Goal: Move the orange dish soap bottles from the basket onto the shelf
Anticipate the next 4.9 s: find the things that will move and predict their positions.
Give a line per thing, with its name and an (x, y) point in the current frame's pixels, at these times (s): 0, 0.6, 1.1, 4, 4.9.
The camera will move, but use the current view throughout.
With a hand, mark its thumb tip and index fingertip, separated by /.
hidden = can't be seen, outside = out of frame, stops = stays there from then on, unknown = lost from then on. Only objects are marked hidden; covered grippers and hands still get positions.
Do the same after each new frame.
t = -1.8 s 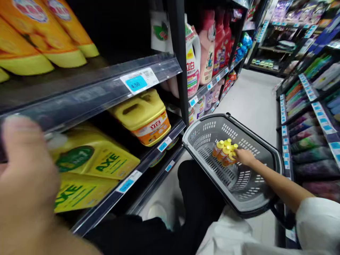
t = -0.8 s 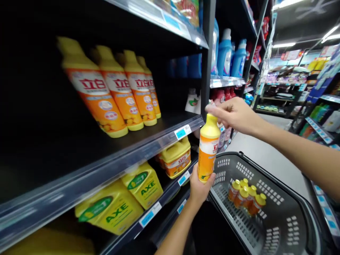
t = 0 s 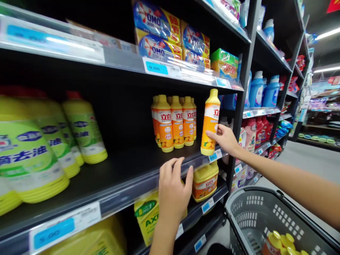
orange dish soap bottle: (210, 123) (200, 121) (198, 120) stops
orange dish soap bottle: hidden hidden hidden (291, 213) (194, 155)
left hand: (190, 168)/(186, 159) (184, 167)/(181, 159) (184, 168)/(181, 159) (194, 175)/(186, 159) (201, 172)/(195, 162)
right hand: (206, 133)/(208, 131) (197, 129)/(200, 126) (196, 133)/(198, 128) (290, 194)/(287, 173) (190, 151)/(192, 151)

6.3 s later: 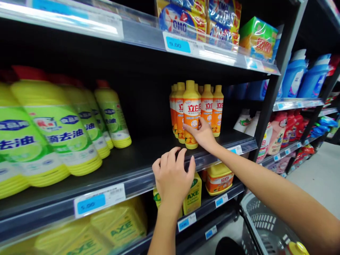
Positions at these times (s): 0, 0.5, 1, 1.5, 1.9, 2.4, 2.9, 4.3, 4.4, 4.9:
orange dish soap bottle: hidden hidden outside outside outside (328, 199) (242, 165) (205, 115) stops
left hand: (190, 157)/(186, 150) (190, 159)/(187, 152) (213, 182)/(216, 169) (225, 189)/(231, 183) (230, 191)/(238, 186) (269, 213)/(252, 182) (226, 178)/(244, 187) (208, 167)/(206, 161) (207, 167)/(206, 162) (203, 165)/(202, 161)
right hand: (182, 124)/(191, 123) (195, 123)/(202, 119) (285, 205)/(284, 207) outside outside (304, 157)/(329, 169) (236, 156)/(229, 156) (200, 124)/(204, 122) (200, 124)/(204, 123) (203, 124)/(206, 119)

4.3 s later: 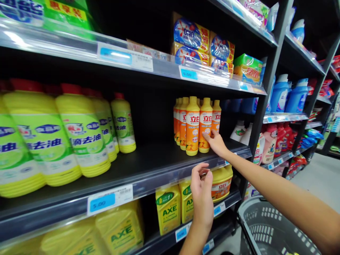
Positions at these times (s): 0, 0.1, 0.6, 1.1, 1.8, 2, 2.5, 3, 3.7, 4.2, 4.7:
orange dish soap bottle: outside outside outside outside outside outside (286, 179) (250, 149) (221, 125) (218, 125) (215, 125)
left hand: (208, 170)/(206, 165) (207, 171)/(206, 166) (204, 168)/(202, 165) (210, 173)/(207, 169) (222, 178)/(218, 174) (227, 179)/(223, 175) (267, 210)/(253, 191) (234, 175)/(220, 163) (218, 172)/(213, 157) (217, 172)/(215, 161) (217, 174)/(216, 163)
right hand: (201, 132)/(203, 131) (200, 133)/(203, 132) (203, 133)/(205, 129) (284, 221)/(282, 217) outside outside (294, 163)/(287, 154) (234, 161)/(235, 151) (213, 133)/(218, 125) unknown

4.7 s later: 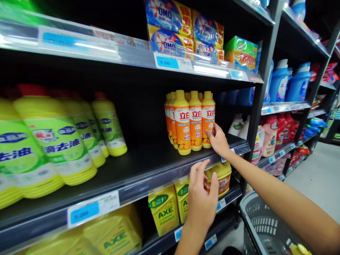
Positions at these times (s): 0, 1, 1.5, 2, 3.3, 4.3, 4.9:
orange dish soap bottle: hidden hidden hidden (313, 210) (231, 114) (218, 119) (219, 118)
left hand: (212, 173)/(210, 161) (225, 181)/(226, 172) (224, 184)/(225, 176) (243, 194)/(245, 186) (215, 175)/(214, 164) (214, 172)/(213, 165) (227, 179)/(224, 172)

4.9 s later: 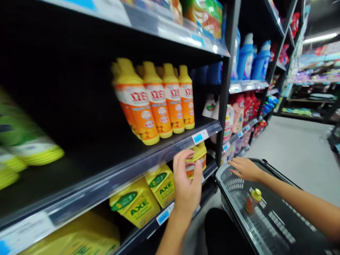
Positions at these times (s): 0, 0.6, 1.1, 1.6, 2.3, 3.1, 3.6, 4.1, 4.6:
orange dish soap bottle: (253, 201) (255, 202) (246, 205) hidden (69, 105) (103, 105) (95, 103) (94, 103) (100, 103)
left hand: (196, 160)/(194, 154) (217, 174)/(215, 166) (246, 189)/(237, 168) (209, 175)/(193, 151) (94, 100)/(86, 107) (124, 109)/(111, 107) (125, 112)/(111, 107) (127, 115)/(114, 111) (128, 114)/(116, 110)
right hand: (232, 169)/(229, 165) (254, 193)/(254, 194) unknown

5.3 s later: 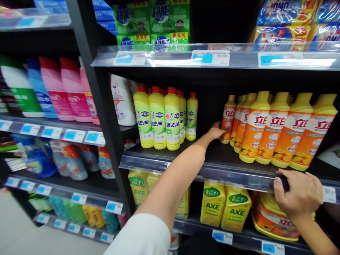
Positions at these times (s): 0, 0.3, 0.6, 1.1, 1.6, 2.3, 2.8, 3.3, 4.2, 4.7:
left hand: (232, 130)/(226, 125) (231, 129)/(226, 125) (233, 130)/(226, 124) (232, 130)/(225, 124) (232, 130)/(226, 124) (231, 130)/(226, 124) (214, 110)/(214, 108) (195, 137)/(195, 135) (193, 138)/(189, 134) (200, 138)/(196, 134)

